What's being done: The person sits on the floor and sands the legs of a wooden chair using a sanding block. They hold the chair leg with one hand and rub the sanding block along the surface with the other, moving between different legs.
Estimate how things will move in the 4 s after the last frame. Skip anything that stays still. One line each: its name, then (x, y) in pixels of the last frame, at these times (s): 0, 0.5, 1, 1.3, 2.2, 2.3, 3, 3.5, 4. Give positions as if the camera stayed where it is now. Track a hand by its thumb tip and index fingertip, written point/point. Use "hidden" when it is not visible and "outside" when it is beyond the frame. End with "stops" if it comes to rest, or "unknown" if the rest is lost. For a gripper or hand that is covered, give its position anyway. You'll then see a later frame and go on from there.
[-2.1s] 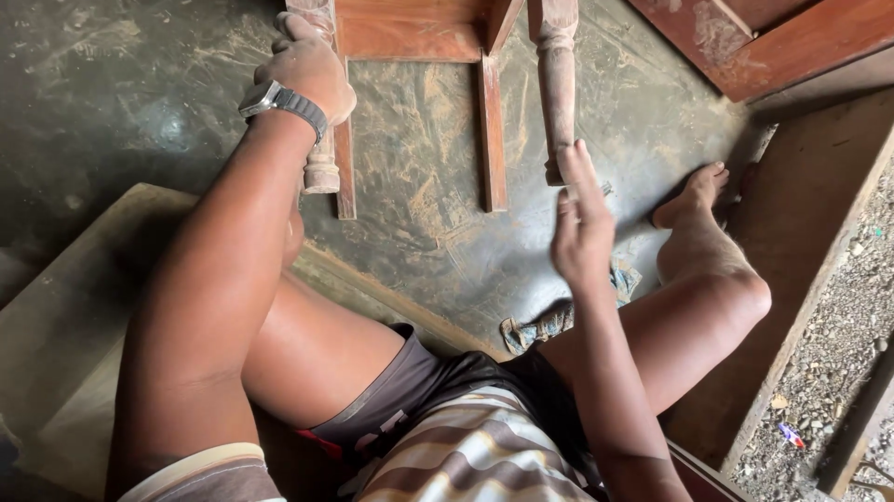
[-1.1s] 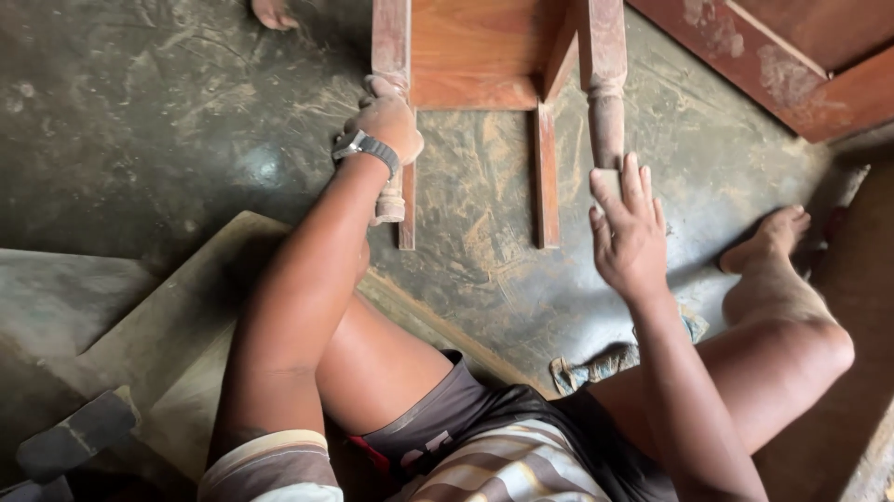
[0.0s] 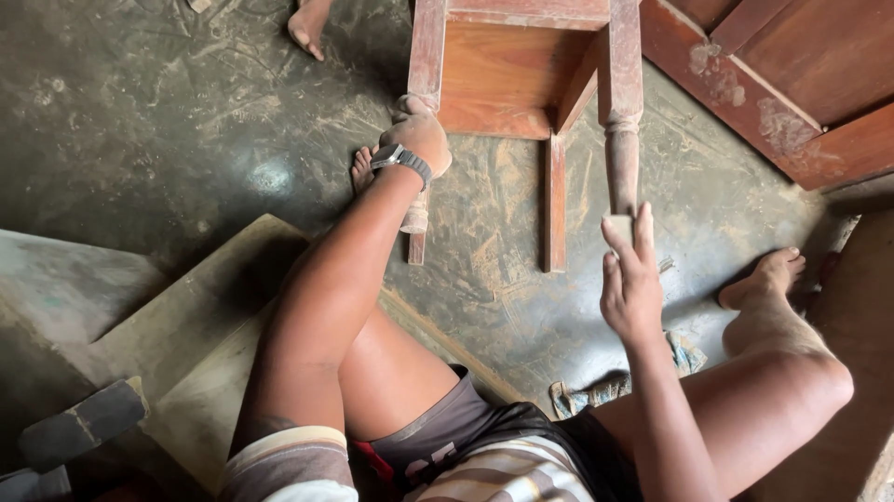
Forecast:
piece of sandpaper: (619, 231) (617, 228) (625, 232) (630, 196) (627, 198) (627, 240) (644, 245) (643, 222) (625, 249)
left hand: (438, 149)/(397, 106) (434, 151)/(406, 104) (438, 148)/(411, 120) (426, 149)/(392, 95) (417, 153)/(388, 93) (421, 149)/(390, 92) (429, 146)/(390, 93) stops
right hand: (607, 250)/(600, 222) (607, 248)/(602, 218) (613, 251)/(625, 212) (615, 226)/(622, 188) (611, 227)/(620, 193) (610, 249)/(619, 214) (659, 246)/(640, 216) (656, 239)/(645, 208) (656, 247)/(638, 219)

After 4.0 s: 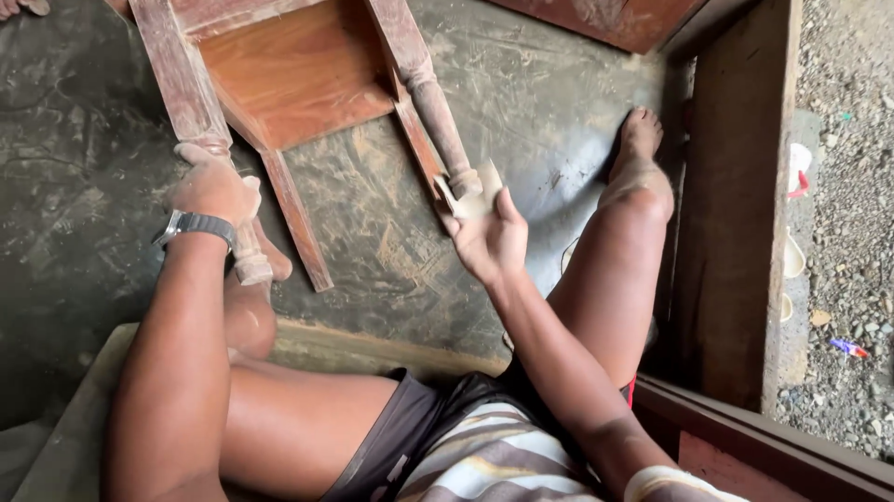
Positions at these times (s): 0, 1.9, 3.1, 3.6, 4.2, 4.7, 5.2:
wooden chair: (304, 86) (306, 96) (314, 104) (317, 114) stops
piece of sandpaper: (475, 197) (482, 190) (481, 190) (470, 174) (474, 180) (451, 177) (448, 262)
left hand: (252, 179)/(172, 148) (252, 175)/(175, 144) (248, 174)/(176, 147) (243, 185)/(195, 157) (240, 183)/(187, 155) (247, 183)/(179, 152) (260, 185)/(181, 146)
right hand: (500, 182)/(473, 163) (486, 198)/(480, 167) (499, 182)/(474, 156) (494, 173)/(470, 147) (493, 187)/(474, 158) (463, 191)/(450, 158) (443, 272)/(432, 271)

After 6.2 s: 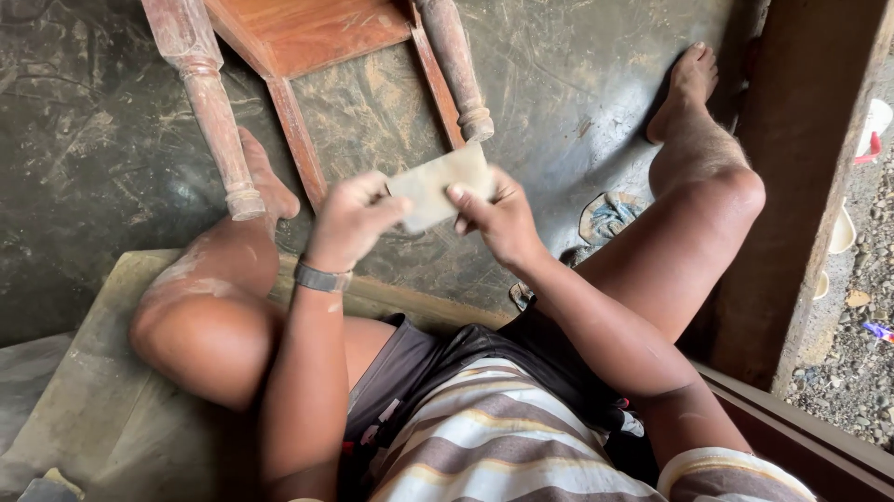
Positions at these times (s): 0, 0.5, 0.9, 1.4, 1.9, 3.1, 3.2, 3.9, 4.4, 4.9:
wooden chair: (324, 39) (324, 39) (324, 39) (301, 22) (298, 18) (283, 25) (285, 22) (304, 38) (304, 47) (305, 49)
piece of sandpaper: (439, 187) (403, 234) (369, 164) (361, 116) (474, 176) (436, 119) (446, 160) (451, 173) (450, 149) (440, 140)
left hand: (418, 204)/(409, 211) (373, 242)/(383, 234) (344, 149)/(349, 136) (358, 110)/(362, 116) (475, 178)/(454, 142) (450, 151)/(433, 115) (450, 170)/(434, 134) (457, 164)/(470, 168) (458, 183)/(455, 159) (465, 192)/(459, 167)
right hand: (452, 189)/(455, 197) (466, 216)/(467, 219) (478, 46)/(453, 64) (434, 44)/(416, 74) (435, 58)/(392, 88) (443, 74)/(416, 83) (439, 73)/(417, 80) (453, 102)/(444, 106) stops

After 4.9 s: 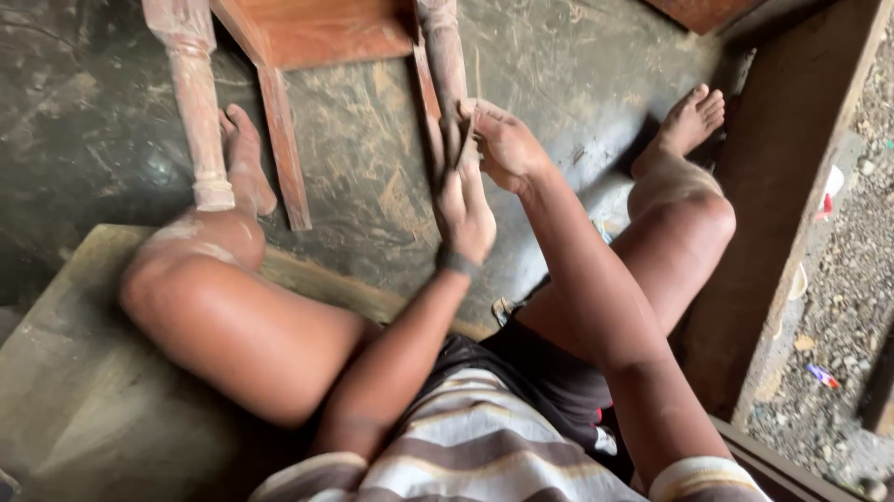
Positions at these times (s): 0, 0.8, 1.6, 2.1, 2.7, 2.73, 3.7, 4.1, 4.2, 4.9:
wooden chair: (330, 39) (323, 40) (325, 44) (316, 24) (315, 9) (314, 7) (316, 19) (314, 20) (309, 8) (306, 11)
piece of sandpaper: (461, 144) (460, 161) (460, 153) (470, 178) (454, 146) (451, 154) (462, 119) (459, 125) (465, 159) (456, 172)
left hand: (480, 197)/(476, 173) (462, 176)/(453, 149) (460, 171)/(468, 168) (471, 179)/(458, 146) (456, 164)/(445, 127) (457, 169)/(445, 132) (467, 149)/(460, 114) (465, 158)/(458, 124) (467, 168)/(460, 133) (460, 178)/(462, 160)

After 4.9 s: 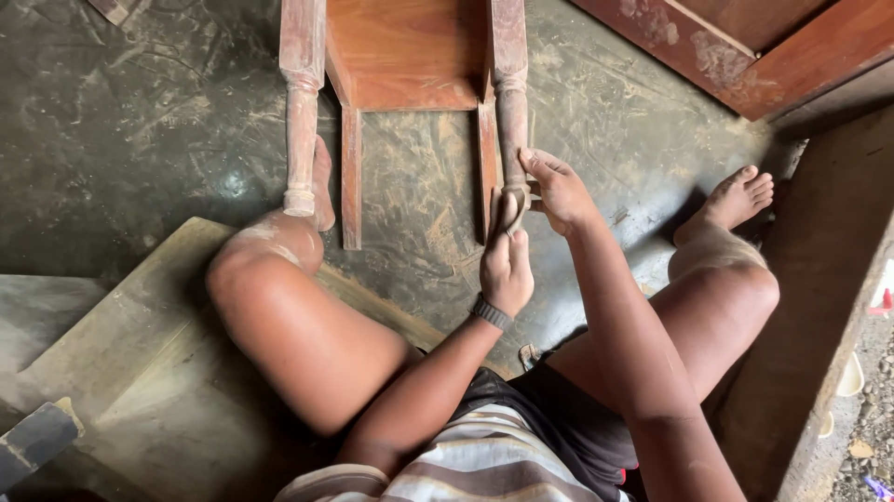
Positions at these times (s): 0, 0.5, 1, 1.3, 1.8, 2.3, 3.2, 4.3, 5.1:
wooden chair: (411, 64) (411, 74) (409, 80) (411, 80) (415, 74) (412, 67) (416, 68) (413, 72) (414, 88)
piece of sandpaper: (515, 209) (520, 189) (520, 167) (520, 187) (517, 191) (520, 194) (520, 203) (521, 200) (510, 177)
left hand: (519, 215)/(522, 200) (519, 203)/(520, 173) (520, 192)/(522, 162) (522, 183)/(530, 174) (512, 193)/(519, 179) (515, 188)/(525, 182) (516, 193)/(521, 184) (517, 186)/(524, 177) (510, 175)/(517, 166)

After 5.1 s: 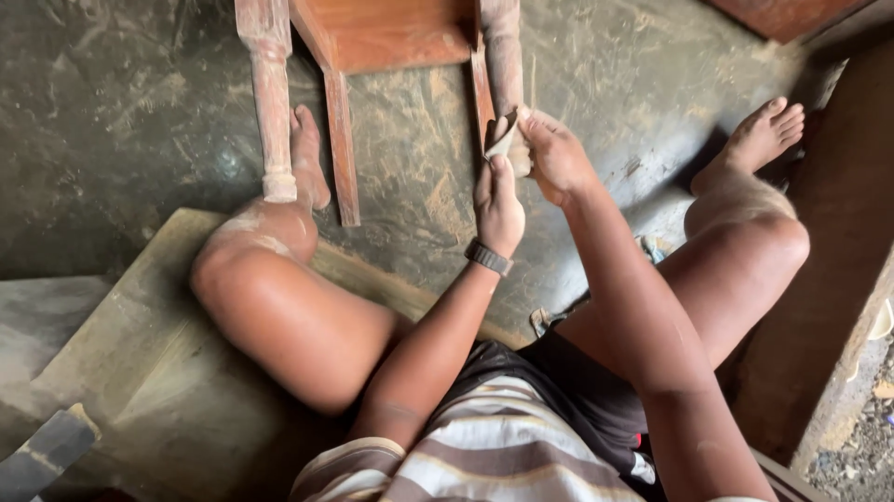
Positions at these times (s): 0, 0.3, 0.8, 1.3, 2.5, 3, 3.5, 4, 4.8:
wooden chair: (391, 42) (390, 24) (384, 19) (387, 28) (385, 14) (385, 15) (378, 18) outside (393, 5)
piece of sandpaper: (504, 139) (515, 151) (503, 122) (512, 154) (542, 246) (473, 192) (502, 160) (523, 164) (518, 140)
left hand: (504, 138)/(512, 125) (508, 145)/(514, 132) (503, 136)/(516, 128) (502, 161)/(507, 142) (517, 227)/(525, 202) (443, 183)/(450, 165) (506, 180)/(497, 143) (532, 183)/(529, 147) (519, 160)/(521, 129)
right hand: (520, 109)/(509, 119) (520, 106)/(509, 116) (522, 108)/(508, 111) (521, 105)/(509, 116) (522, 106)/(511, 111) (494, 148)/(504, 113) (525, 119)/(510, 121) (520, 123)/(513, 122) (515, 129)/(506, 131)

